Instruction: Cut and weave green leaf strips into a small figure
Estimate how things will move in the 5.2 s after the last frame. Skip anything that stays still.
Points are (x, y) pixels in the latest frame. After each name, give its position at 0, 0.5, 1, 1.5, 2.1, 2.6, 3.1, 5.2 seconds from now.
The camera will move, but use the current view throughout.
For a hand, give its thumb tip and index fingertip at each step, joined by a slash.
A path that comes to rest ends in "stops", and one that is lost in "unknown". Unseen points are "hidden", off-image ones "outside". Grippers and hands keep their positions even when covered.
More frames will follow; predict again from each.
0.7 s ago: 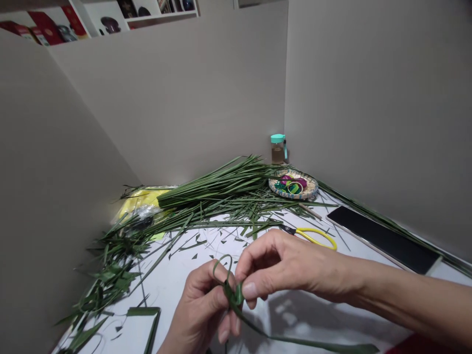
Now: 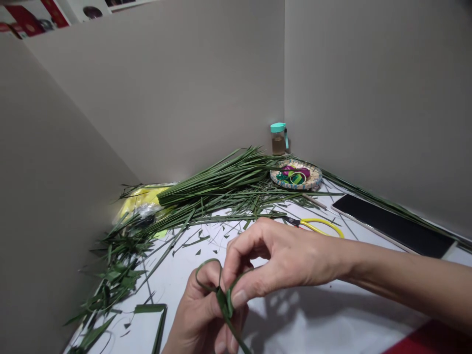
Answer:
partly woven green leaf figure: (225, 303) (225, 306) (236, 318) (233, 310) (226, 306) (233, 329) (244, 303) (202, 276)
left hand: (228, 291)/(228, 300) (232, 294)/(229, 299) (246, 312)/(253, 315) (242, 299)/(236, 299) (223, 309)/(229, 320) (244, 330)/(243, 344) (249, 313)/(255, 311) (202, 286)/(211, 284)
right hand: (231, 320)/(230, 305) (222, 307)/(227, 301) (232, 322)/(228, 298) (230, 299)/(205, 280) (245, 270)/(249, 279) (234, 272)/(235, 289) (239, 240)/(242, 259) unknown

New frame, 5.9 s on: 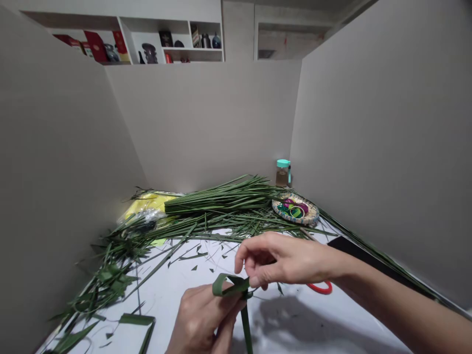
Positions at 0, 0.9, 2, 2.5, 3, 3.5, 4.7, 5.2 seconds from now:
partly woven green leaf figure: (240, 289) (245, 291) (240, 280) (241, 278) (242, 280) (241, 275) (228, 276) (231, 276)
left hand: (235, 297)/(257, 298) (245, 294)/(246, 311) (244, 283)/(249, 285) (245, 284)/(250, 284) (248, 284)/(252, 282) (245, 279)/(249, 272) (230, 269)/(227, 258) (232, 271)/(228, 262)
right hand: (250, 287)/(238, 279) (245, 291)/(245, 285) (241, 270)/(243, 262) (243, 272)/(240, 267) (238, 271)/(245, 269) (242, 265)/(245, 265) (257, 281)/(230, 274) (274, 298)/(254, 290)

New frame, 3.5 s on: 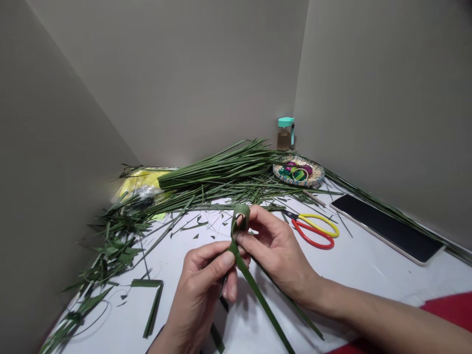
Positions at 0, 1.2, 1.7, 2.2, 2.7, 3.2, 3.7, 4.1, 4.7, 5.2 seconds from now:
partly woven green leaf figure: (234, 245) (220, 246) (223, 246) (226, 246) (225, 247) (226, 250) (228, 245) (222, 245) (219, 242) (237, 250)
left hand: (238, 248)/(244, 240) (221, 240)/(218, 228) (223, 241)/(219, 233) (224, 246)/(216, 235) (226, 248)/(219, 235) (226, 251)/(216, 238) (228, 249)/(220, 236) (224, 245)/(215, 232) (220, 238)/(214, 227) (234, 249)/(230, 251)
right hand: (234, 235)/(238, 234) (253, 248)/(221, 245) (271, 262)/(249, 258) (247, 240)/(236, 251) (248, 239)/(243, 254) (236, 250)/(241, 261) (233, 245)/(238, 254) (236, 255)/(239, 277) (252, 259)/(248, 282) (253, 248)/(241, 261)

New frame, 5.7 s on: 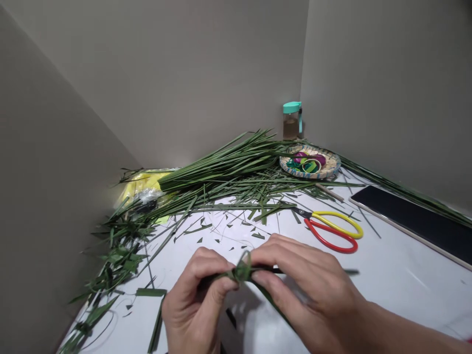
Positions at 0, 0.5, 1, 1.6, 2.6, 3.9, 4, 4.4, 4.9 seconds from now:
partly woven green leaf figure: (242, 271) (229, 253) (257, 268) (248, 260) (233, 291) (244, 347) (246, 345) (254, 335) (244, 323)
left hand: (230, 267)/(229, 271) (232, 257)/(228, 257) (260, 265)/(263, 274) (250, 257)/(245, 254) (235, 283)/(235, 287) (250, 313)/(240, 337) (255, 311)/(245, 336) (260, 310)/(251, 328) (254, 304)/(242, 309)
right hand: (262, 268)/(250, 278) (264, 256)/(259, 257) (261, 255)/(252, 235) (298, 181)/(293, 172) (235, 277)/(251, 336) (257, 335)/(263, 348) (265, 335)/(267, 344) (280, 351)/(270, 341) (257, 333)/(254, 325)

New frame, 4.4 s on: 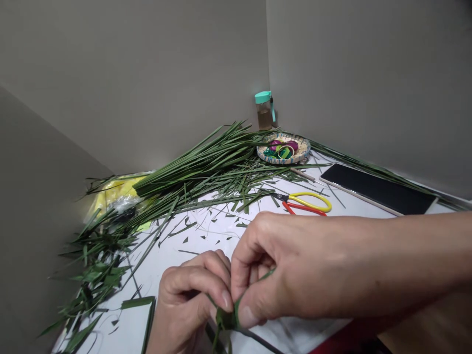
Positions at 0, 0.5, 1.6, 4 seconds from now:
partly woven green leaf figure: (227, 319) (216, 310) (214, 317) (245, 324)
left hand: (232, 294)/(224, 313) (225, 289)/(215, 298) (231, 305)/(215, 299) (253, 321)/(244, 276)
right hand: (249, 327)/(245, 320) (227, 316)/(230, 309) (217, 336)/(225, 326) (238, 283)/(242, 310)

